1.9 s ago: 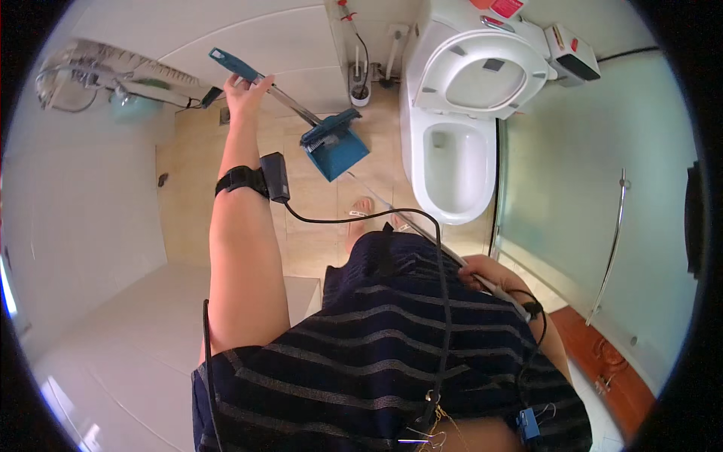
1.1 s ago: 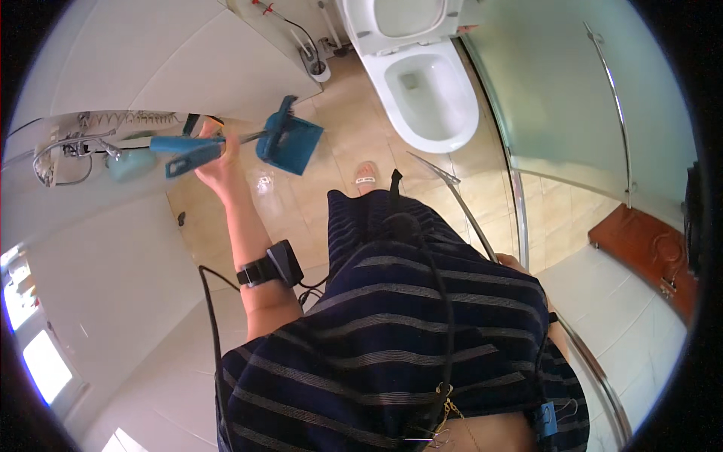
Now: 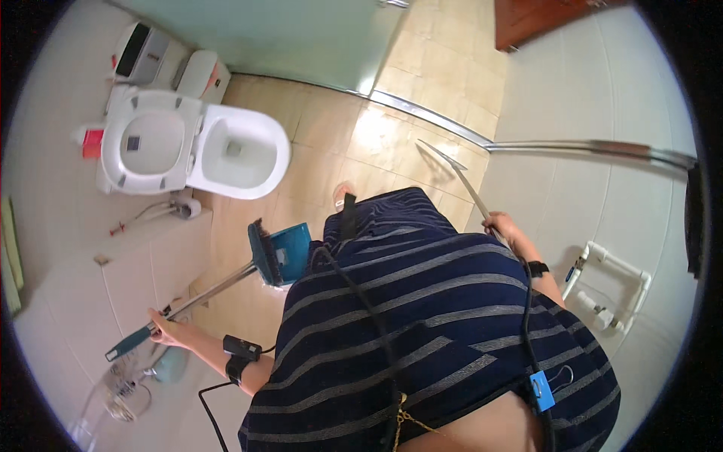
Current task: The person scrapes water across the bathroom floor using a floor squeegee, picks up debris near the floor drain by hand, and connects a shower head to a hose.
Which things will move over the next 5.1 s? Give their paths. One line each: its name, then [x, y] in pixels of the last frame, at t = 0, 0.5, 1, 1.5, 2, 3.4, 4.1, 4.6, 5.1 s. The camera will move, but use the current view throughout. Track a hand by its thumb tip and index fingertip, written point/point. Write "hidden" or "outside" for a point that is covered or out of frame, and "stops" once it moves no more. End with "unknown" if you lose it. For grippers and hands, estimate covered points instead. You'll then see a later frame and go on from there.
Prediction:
blue broom and dustpan set: [229, 280] [242, 295] [302, 228] [371, 138] [370, 180] [454, 92] outside outside [229, 7]
gray long-handled floor squeegee: [474, 197] [517, 187] [539, 153] [550, 110] [553, 72] [535, 25] [538, 24] outside outside
left hand: [150, 305]/[152, 314] [175, 273]/[164, 307] [294, 234]/[270, 232] [466, 78]/[438, 62] [404, 188]/[376, 178] unknown
right hand: [484, 218]/[485, 221] [521, 205]/[523, 207] [543, 166]/[542, 167] [566, 122]/[559, 120] [568, 80]/[570, 82] [550, 27]/[552, 28] [548, 26]/[548, 28] outside outside

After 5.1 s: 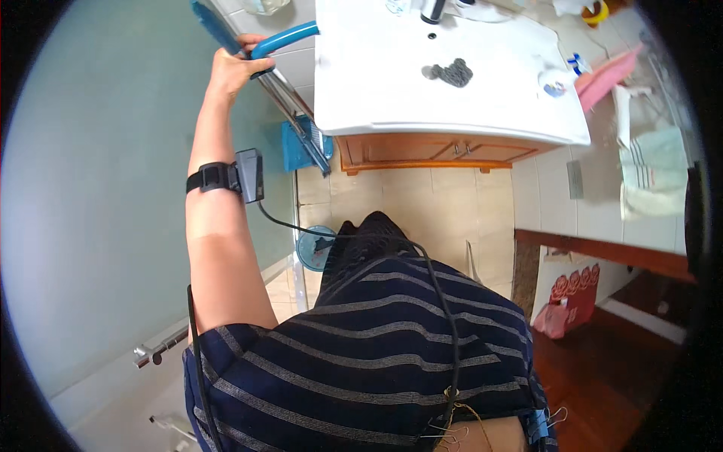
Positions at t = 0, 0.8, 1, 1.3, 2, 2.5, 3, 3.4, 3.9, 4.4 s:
blue broom and dustpan set: [285, 99] [282, 90] [285, 92] [285, 98] [291, 159] stops
gray long-handled floor squeegee: [474, 273] hidden hidden hidden hidden [470, 243] [479, 233] [463, 248] [336, 357] [295, 378]
left hand: [272, 58]/[267, 40] [304, 44]/[305, 34] [303, 40]/[305, 34] [309, 48]/[308, 38] [241, 209]/[229, 198] [310, 361]/[300, 356] [319, 395]/[310, 391] [309, 377]/[300, 371] [307, 435]/[300, 432] [323, 438]/[317, 435]
right hand: [494, 308]/[492, 311] [498, 199]/[497, 202] [497, 189]/[497, 193] [497, 186]/[497, 190] [517, 215]/[518, 218] [521, 236]/[523, 239] [513, 235]/[516, 238] [496, 269]/[489, 254] [390, 354]/[386, 343] [303, 362]/[302, 357]

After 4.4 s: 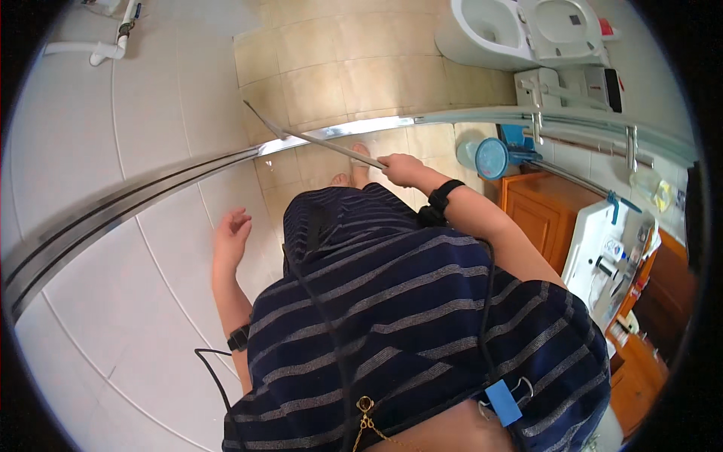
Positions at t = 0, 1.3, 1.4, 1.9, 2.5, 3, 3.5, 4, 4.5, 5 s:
gray long-handled floor squeegee: [339, 149] [443, 138] [443, 136] [357, 124] [363, 78] [294, 31] outside outside outside outside
left hand: [248, 221]/[244, 207] [245, 197]/[243, 185] [247, 197]/[246, 185] [246, 202]/[244, 191] [228, 214]/[225, 204] [226, 176]/[222, 171] [255, 65]/[251, 63] [230, 24]/[229, 27] outside outside
right hand: [389, 169]/[384, 162] [496, 179]/[493, 168] [499, 175]/[494, 163] [415, 174]/[412, 156] [434, 81]/[426, 75] [363, 20]/[349, 18] outside outside outside outside

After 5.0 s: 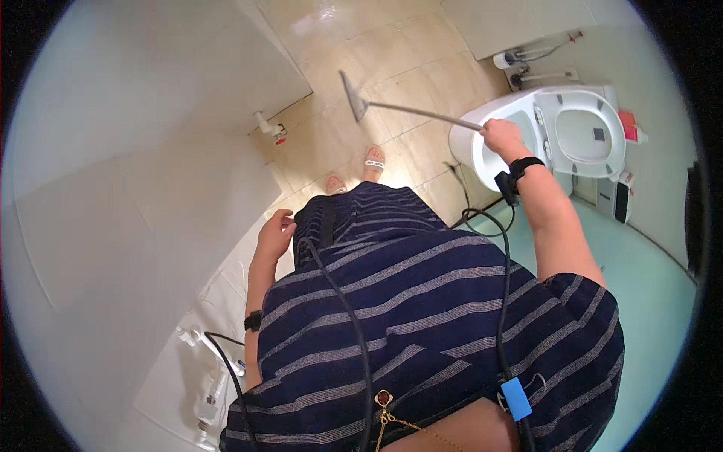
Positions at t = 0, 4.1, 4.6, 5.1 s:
gray long-handled floor squeegee: [424, 113] [399, 115] [441, 145] [444, 42]
right hand: [483, 131]/[490, 133] [422, 174]/[420, 156] [468, 216]/[467, 201] [467, 79]/[463, 71]

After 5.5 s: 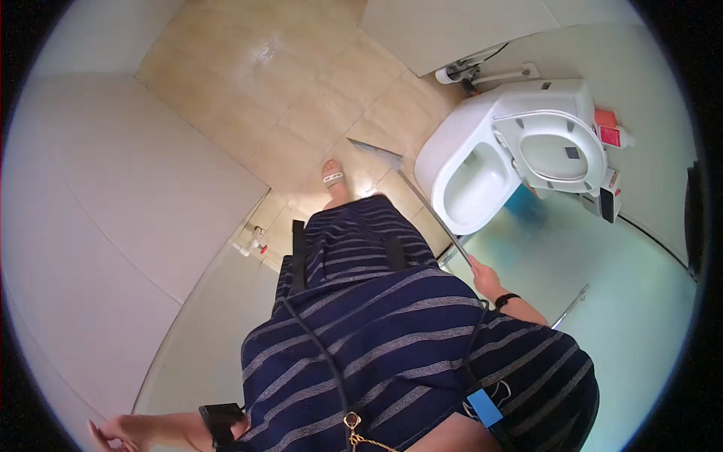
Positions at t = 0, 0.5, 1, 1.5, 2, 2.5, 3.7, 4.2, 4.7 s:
gray long-handled floor squeegee: [435, 215] [406, 116] [452, 166] [476, 141] [439, 97] [436, 126] [360, 179] [348, 131] [333, 44]
left hand: [98, 427]/[97, 415] [76, 418]/[72, 406] [145, 163]/[155, 144] [286, 5]/[299, 3] outside outside outside outside outside
right hand: [473, 265]/[470, 251] [441, 158]/[440, 149] [484, 220]/[480, 204] [466, 171]/[464, 169] [407, 128]/[420, 115] [407, 152]/[411, 149] [313, 213]/[337, 206] [306, 138]/[319, 139] [303, 67]/[329, 66]

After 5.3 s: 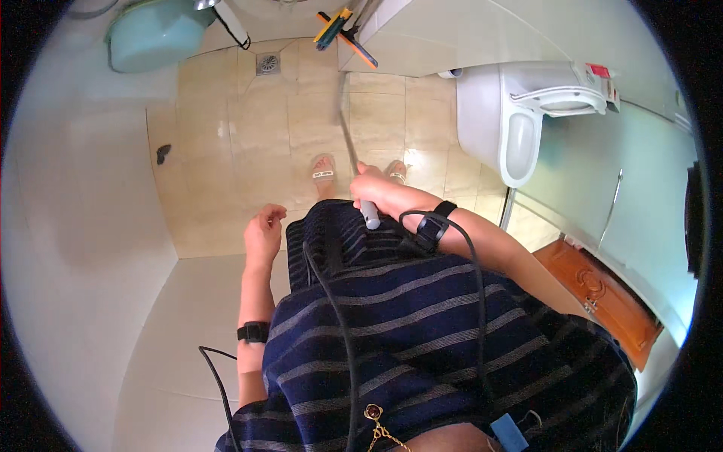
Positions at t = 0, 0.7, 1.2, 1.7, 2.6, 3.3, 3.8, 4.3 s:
gray long-handled floor squeegee: [351, 153] [332, 111] [310, 106] [293, 108] [315, 179] [294, 162] [345, 249] [335, 166]
left hand: [275, 214]/[281, 208] [265, 243]/[268, 236] [277, 243]/[279, 236] [276, 236]/[277, 230] [280, 236]/[281, 232] [307, 161]/[320, 159] [346, 240]/[349, 241] [352, 136]/[352, 135]
right hand: [357, 184]/[361, 160] [324, 102]/[326, 112] [331, 131]/[331, 125] [302, 132]/[297, 132] [303, 179]/[301, 176] [317, 186]/[321, 180] [465, 44]/[447, 38] [450, 76]/[435, 70]

